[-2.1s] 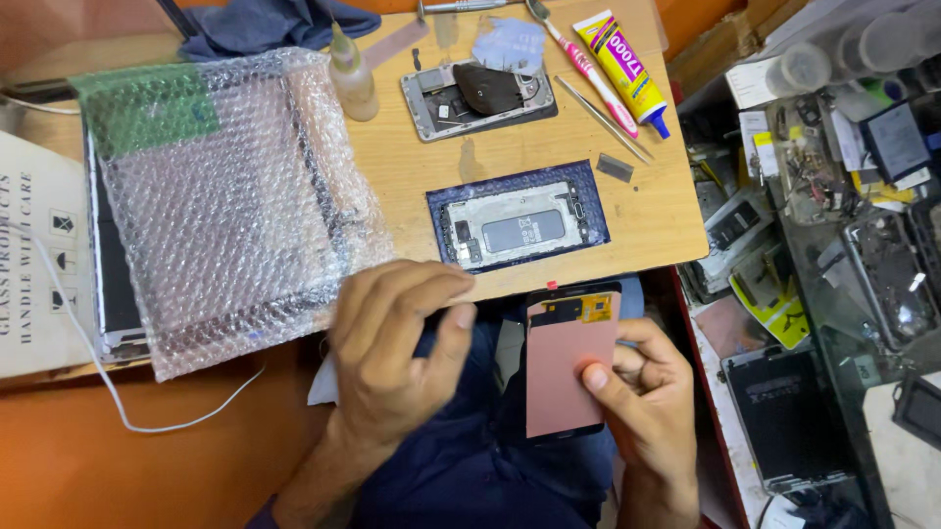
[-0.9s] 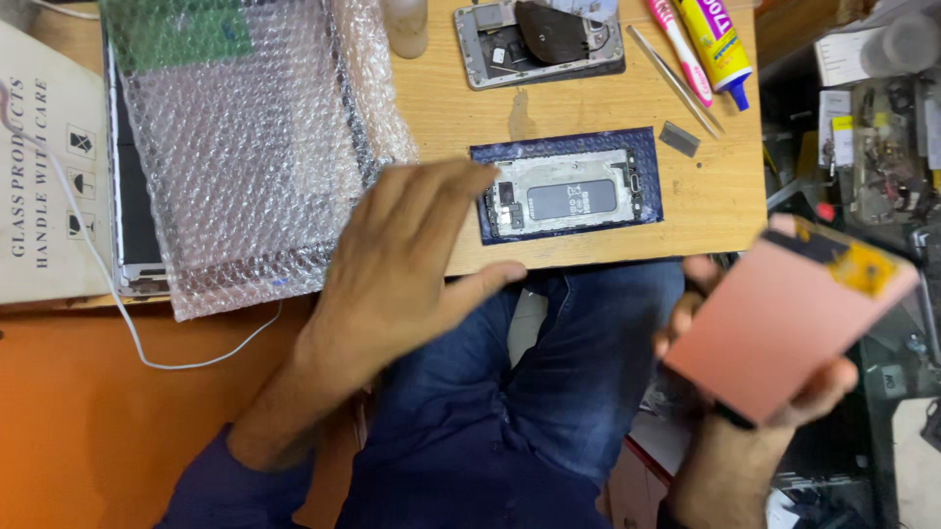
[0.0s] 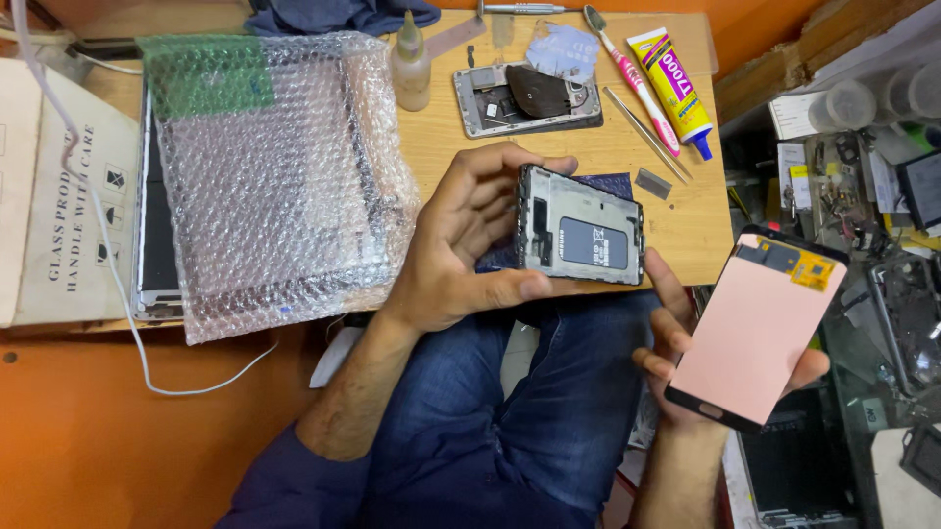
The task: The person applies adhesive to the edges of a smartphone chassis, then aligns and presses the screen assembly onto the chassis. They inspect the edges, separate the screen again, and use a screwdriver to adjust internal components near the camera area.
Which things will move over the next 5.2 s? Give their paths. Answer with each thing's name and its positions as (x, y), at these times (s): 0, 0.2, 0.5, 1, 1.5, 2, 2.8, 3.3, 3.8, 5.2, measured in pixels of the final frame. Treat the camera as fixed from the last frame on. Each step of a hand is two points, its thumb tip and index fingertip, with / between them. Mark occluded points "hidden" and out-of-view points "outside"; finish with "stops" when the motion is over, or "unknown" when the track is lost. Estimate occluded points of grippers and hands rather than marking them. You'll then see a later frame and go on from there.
smartphone chassis with battery: (581, 228) (561, 235) (561, 279) (566, 276) (566, 273) (570, 271) (572, 259) stops
black Samsung screen assembly with pink backing: (757, 329) (751, 348) (760, 344) (638, 274) (615, 274) (603, 272) (589, 267) (590, 266) (588, 264) (577, 260)
left hand: (542, 284)/(530, 160) (523, 275)/(532, 153) (519, 316)/(560, 194) (551, 321)/(561, 214) (556, 318)/(562, 212) (555, 318)/(564, 213) (558, 314)/(562, 211) (559, 312)/(562, 212) (560, 312)/(559, 212) (554, 314)/(554, 212)
right hand: (827, 360)/(732, 266) (833, 398)/(732, 287) (769, 423)/(741, 289) (652, 349)/(643, 255) (626, 345)/(622, 255) (606, 343)/(612, 255) (577, 338)/(598, 254) (579, 335)/(598, 252) (579, 334)/(598, 251) (563, 328)/(587, 252)

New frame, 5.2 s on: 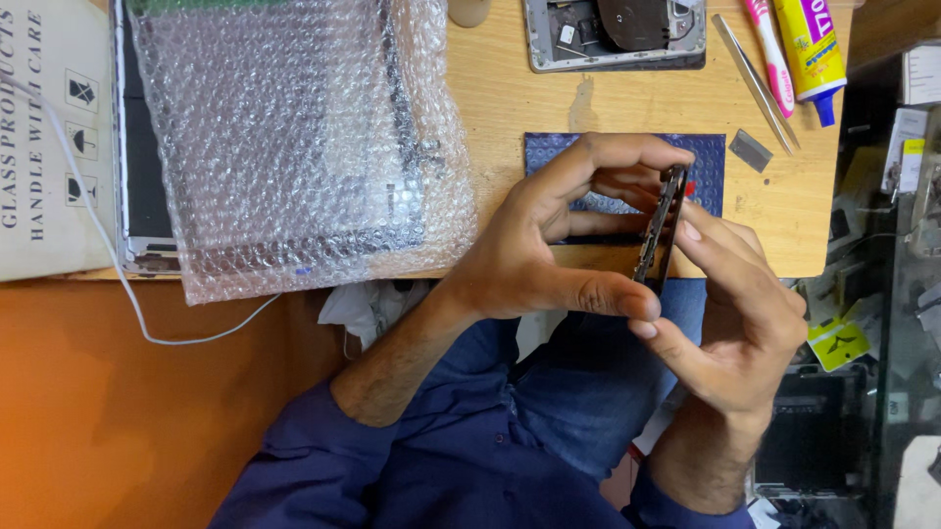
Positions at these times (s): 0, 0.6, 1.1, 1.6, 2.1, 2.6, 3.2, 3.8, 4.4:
smartphone chassis with battery: (657, 235) (647, 233) (643, 232) (628, 241) (613, 249) (605, 250) (602, 247) (598, 246) (620, 217)
black Samsung screen assembly with pink backing: (669, 238) (656, 236) (650, 236) (639, 250) (630, 264) (622, 265) (619, 261) (618, 262) (644, 250)
left hand: (642, 314)/(657, 172) (631, 319)/(654, 172) (624, 317)/(650, 168) (606, 324)/(645, 164) (565, 337)/(634, 174) (553, 330)/(627, 174) (552, 325)/(625, 170) (540, 324)/(633, 167) (559, 274)/(605, 196)
right hand: (631, 317)/(687, 231) (629, 312)/(681, 228) (619, 323)/(675, 236) (608, 330)/(671, 240) (592, 344)/(664, 252) (583, 349)/(658, 256) (579, 349)/(651, 253) (578, 337)/(646, 253) (593, 304)/(669, 239)

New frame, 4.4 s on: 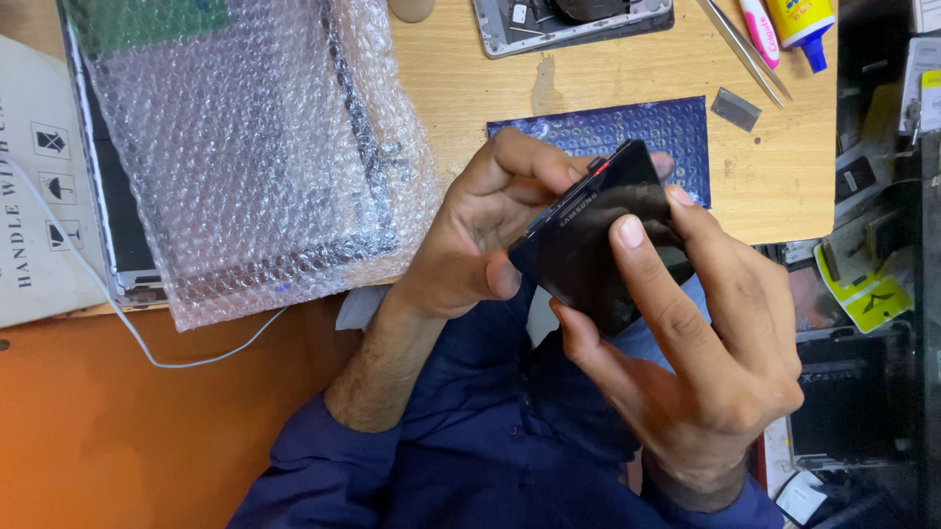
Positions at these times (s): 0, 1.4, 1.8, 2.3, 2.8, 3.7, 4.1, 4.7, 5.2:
black Samsung screen assembly with pink backing: (603, 238) (569, 217) (571, 215) (574, 215) (571, 211) (571, 207) (571, 203) stops
left hand: (507, 275)/(558, 185) (526, 167)/(521, 188) (531, 176)/(522, 188) (547, 190)/(523, 188) (557, 196)/(527, 186) (560, 193)/(530, 183) (560, 186)/(530, 171) (554, 182)/(530, 162) (555, 183)/(540, 151)
right hand: (566, 296)/(624, 226) (563, 254)/(571, 204) (561, 253)/(569, 203) (562, 259)/(573, 205) (561, 257)/(576, 206) (562, 256)/(577, 201) (558, 255)/(576, 200) stops

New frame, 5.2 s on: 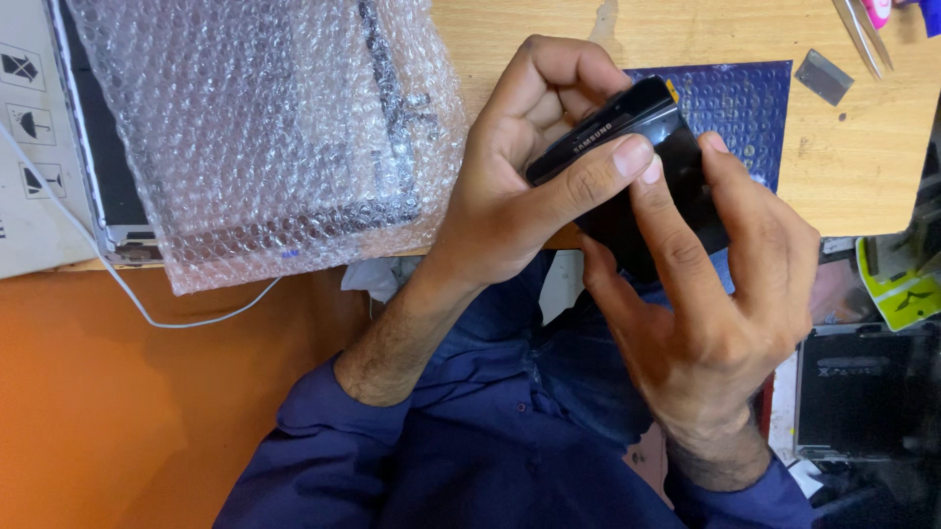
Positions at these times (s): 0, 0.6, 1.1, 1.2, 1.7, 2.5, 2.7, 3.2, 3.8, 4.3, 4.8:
left hand: (629, 155)/(611, 109) (631, 154)/(594, 128) (632, 152)/(593, 127) (631, 150)/(593, 128) (631, 151)/(593, 126) (630, 142)/(592, 114) (631, 139)/(593, 111) (619, 115)/(574, 90) (616, 120)/(568, 90) (615, 123)/(568, 106) (618, 130)/(567, 112)
right hand: (602, 234)/(645, 178) (598, 235)/(646, 177) (601, 232)/(645, 177) (603, 234)/(646, 177) (603, 234)/(642, 176) (595, 226)/(646, 163) (596, 230)/(676, 175) (701, 280)/(717, 239) (680, 276)/(687, 257) (682, 275)/(689, 260) (706, 279)/(700, 257)

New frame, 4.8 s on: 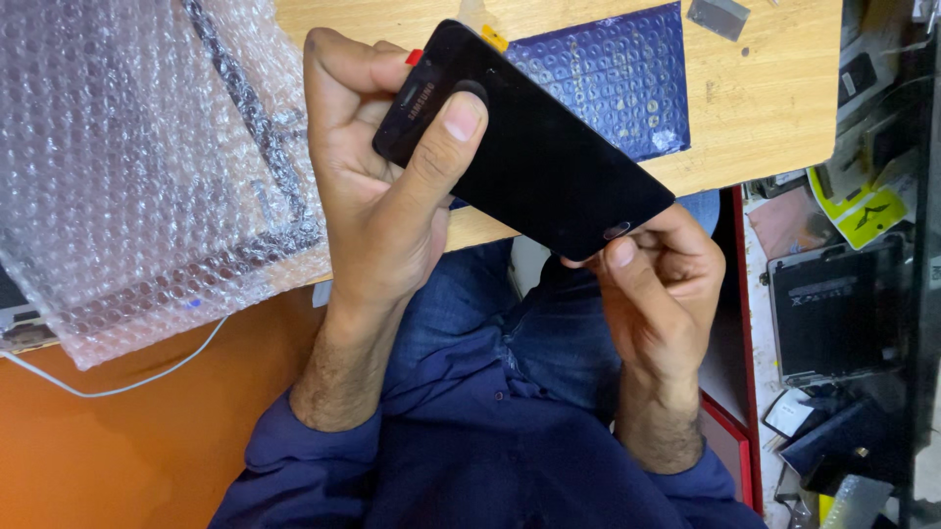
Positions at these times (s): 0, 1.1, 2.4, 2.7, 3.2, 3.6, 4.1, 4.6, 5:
smartphone chassis with battery: hidden (558, 216) (652, 318) (643, 340) (658, 365) (630, 356) (672, 340) (657, 351) (641, 320)
black Samsung screen assembly with pink backing: (522, 144) (562, 245) (634, 347) (636, 361) (647, 375) (622, 368) (662, 355) (646, 361) (625, 341)
left hand: (466, 110)/(411, 101) (490, 232)/(410, 226) (640, 347)/(632, 301) (626, 377)/(623, 326) (638, 392)/(640, 350) (630, 383)/(619, 348) (657, 367)/(663, 321) (640, 377)/(650, 343) (623, 355)/(629, 305)
right hand: (622, 244)/(614, 221) (621, 278)/(639, 259) (607, 342)/(619, 313) (603, 359)/(622, 322) (603, 373)/(624, 337) (601, 359)/(621, 332) (617, 353)/(638, 312) (610, 357)/(632, 317) (597, 342)/(624, 303)

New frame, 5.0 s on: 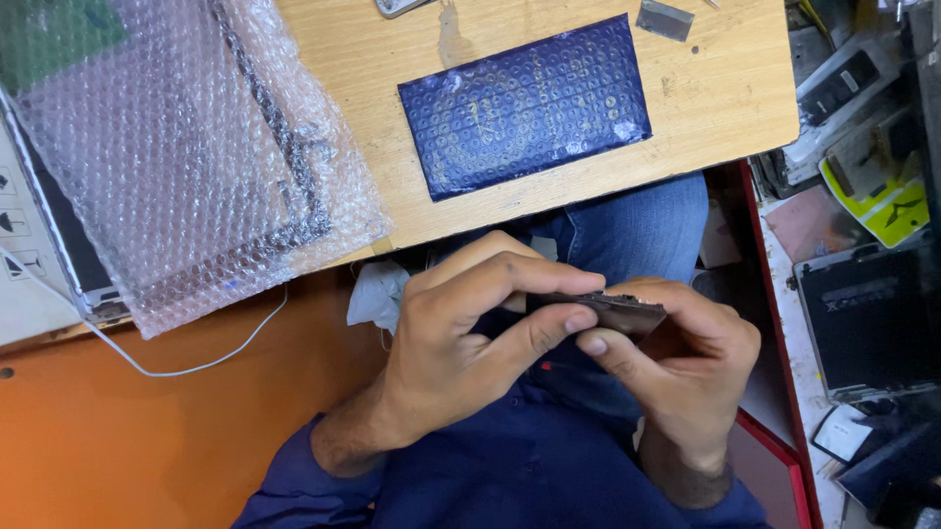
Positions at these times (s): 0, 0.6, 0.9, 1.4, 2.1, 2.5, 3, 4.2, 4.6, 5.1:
smartphone chassis with battery: (610, 301) (597, 285) (588, 292) (574, 290) (574, 298) (581, 296) (579, 286) (576, 281) (581, 295) (622, 336)
black Samsung screen assembly with pink backing: (597, 320) (583, 321) (580, 315) (568, 313) (569, 315) (572, 316) (571, 310) (571, 303) (576, 312) (615, 285)
left hand: (585, 325)/(585, 280) (572, 303)/(572, 277) (586, 323)/(571, 286) (584, 312)/(579, 289) (580, 320)/(577, 298) (586, 323)/(573, 286) (586, 315)/(569, 284) (583, 299)/(564, 283) (580, 311)/(568, 286) (574, 328)/(566, 289)
right hand: (582, 329)/(604, 293) (594, 323)/(605, 295) (588, 321)/(602, 294) (580, 321)/(593, 297) (575, 322)/(590, 295) (584, 322)/(597, 294) (584, 313)/(601, 285) (584, 304)/(596, 283) (584, 318)/(601, 294) (633, 278)/(648, 261)

